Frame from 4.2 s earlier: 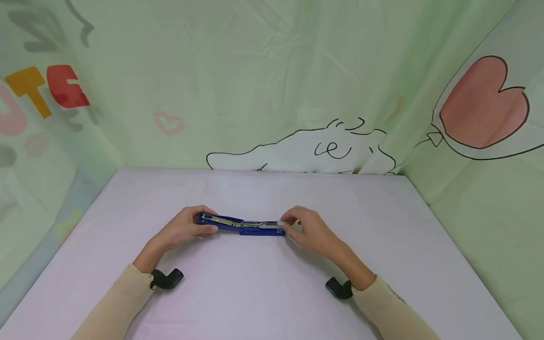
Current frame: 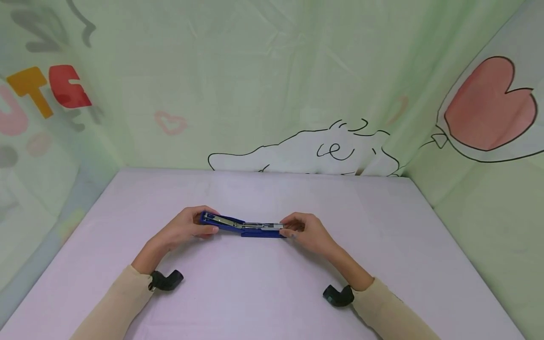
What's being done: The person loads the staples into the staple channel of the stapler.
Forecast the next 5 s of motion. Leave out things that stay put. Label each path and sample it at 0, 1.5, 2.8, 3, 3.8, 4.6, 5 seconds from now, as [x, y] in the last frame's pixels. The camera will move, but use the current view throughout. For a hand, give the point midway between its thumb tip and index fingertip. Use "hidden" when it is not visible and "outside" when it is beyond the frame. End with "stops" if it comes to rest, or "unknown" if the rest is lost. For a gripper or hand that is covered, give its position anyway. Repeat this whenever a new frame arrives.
blue stapler: [244, 227] [252, 224] [259, 225] [259, 224] [261, 224] stops
left hand: [232, 223] [248, 217] [261, 216] [261, 216] [267, 217] [273, 218] [275, 219]

